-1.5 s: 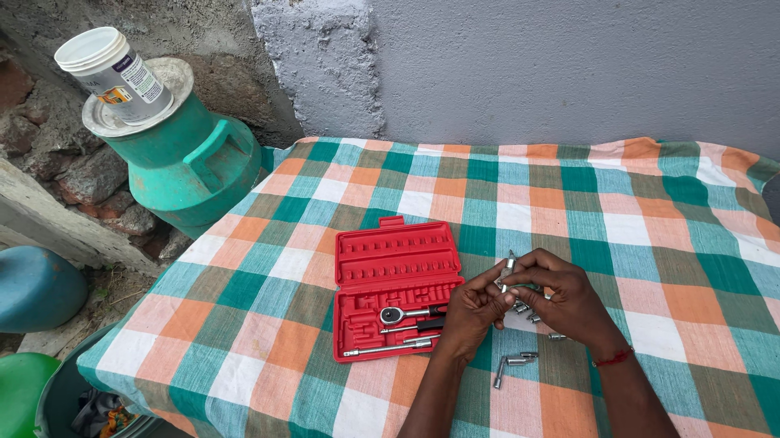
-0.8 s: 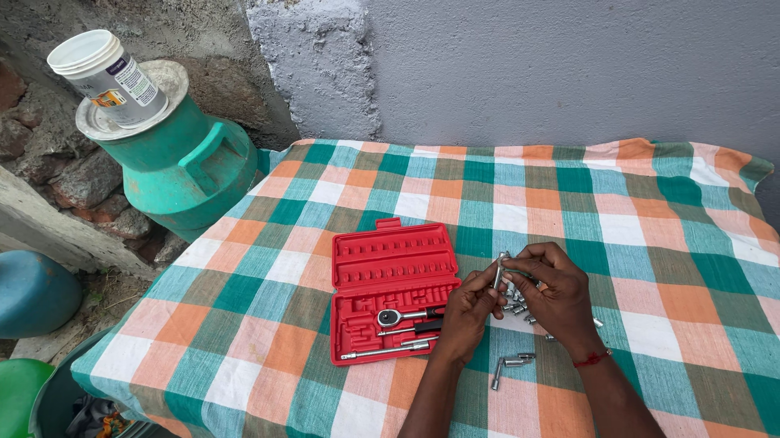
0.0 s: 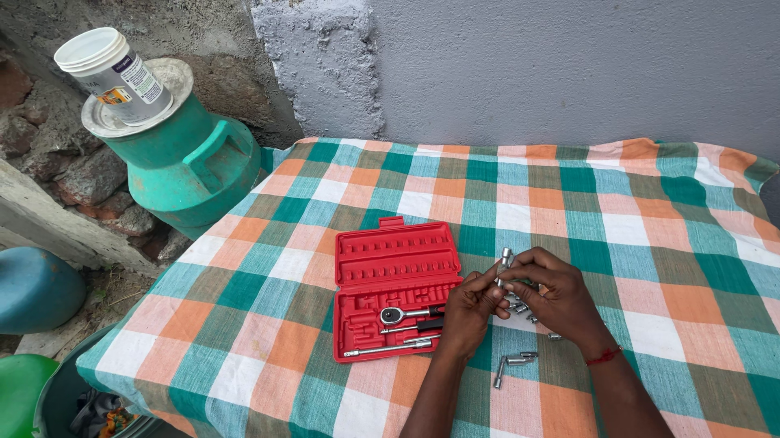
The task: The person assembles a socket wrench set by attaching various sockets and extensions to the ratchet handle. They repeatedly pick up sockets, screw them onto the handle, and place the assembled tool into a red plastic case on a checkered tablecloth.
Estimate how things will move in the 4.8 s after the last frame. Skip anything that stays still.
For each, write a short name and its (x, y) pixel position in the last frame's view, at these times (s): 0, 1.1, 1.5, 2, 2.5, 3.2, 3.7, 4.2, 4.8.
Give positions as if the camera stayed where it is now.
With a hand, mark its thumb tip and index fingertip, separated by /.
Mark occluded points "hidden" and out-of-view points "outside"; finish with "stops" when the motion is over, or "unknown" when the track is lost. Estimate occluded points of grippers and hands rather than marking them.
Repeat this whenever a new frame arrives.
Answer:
left hand: (504, 288)/(507, 263) (502, 278)/(503, 250) (496, 274)/(501, 256) (496, 273)/(499, 263) (494, 271)/(494, 260) (488, 267)/(490, 257) (492, 267)/(495, 244) (487, 266)/(489, 255) (485, 266)/(486, 260)
right hand: (507, 287)/(502, 275) (510, 289)/(506, 270) (506, 287)/(505, 269) (505, 287)/(506, 270) (508, 291)/(506, 279) (508, 284)/(506, 275) (496, 279)/(495, 266) (503, 280)/(499, 268) (493, 277)/(487, 267)

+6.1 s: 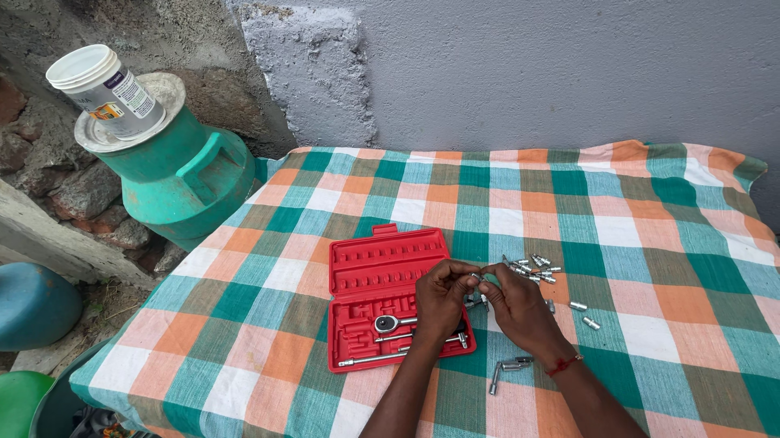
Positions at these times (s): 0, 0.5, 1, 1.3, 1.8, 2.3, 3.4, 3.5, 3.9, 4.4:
silver socket extension bar: (479, 280) (479, 282) (477, 277) (474, 265) (477, 274) (475, 279) (495, 287) (496, 288) (495, 276) (493, 278)
small grey-green cleaning pad: (491, 280) (490, 283) (501, 284) (507, 264) (501, 281) (496, 299) (514, 271) (516, 271) (521, 270) (518, 280)
left hand: (477, 276)/(476, 270) (482, 276)/(475, 278) (463, 268)/(463, 263) (455, 263)/(452, 259) (464, 267)/(461, 263) (474, 275)/(478, 274) (502, 292)/(495, 271) (505, 293)/(497, 270) (493, 283)/(488, 274) (491, 281)/(486, 271)
right hand: (481, 285)/(482, 278) (479, 287)/(479, 272) (491, 289)/(491, 285) (505, 271)/(498, 254) (498, 280)/(492, 292) (494, 291)/(483, 301) (512, 270)/(514, 291) (518, 268)/(519, 293) (521, 272)/(520, 265) (505, 283)/(506, 276)

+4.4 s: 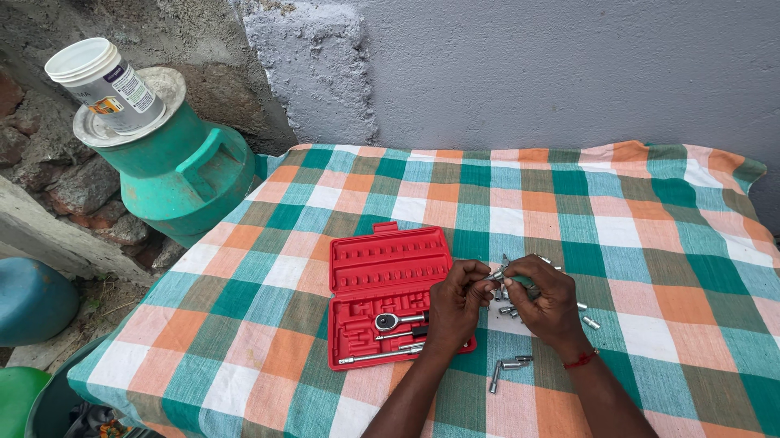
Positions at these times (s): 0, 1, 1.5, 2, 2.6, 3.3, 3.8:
silver socket extension bar: (494, 276) (495, 284) (495, 287) (485, 287) (470, 270) (478, 277) (470, 275)
small grey-green cleaning pad: (519, 279) (532, 289) (528, 305) (516, 297) (524, 285) (495, 272) (481, 279)
left hand: (492, 279)/(487, 270) (494, 286)/(495, 280) (478, 287)/(494, 283) (485, 286)/(487, 282) (468, 269)/(471, 266) (483, 278)/(487, 272) (470, 278)/(477, 273)
right hand: (506, 281)/(507, 274) (510, 287)/(510, 282) (506, 288)/(510, 284) (500, 294)/(501, 288) (509, 276)/(511, 274) (490, 278)/(483, 262) (477, 285)/(479, 296)

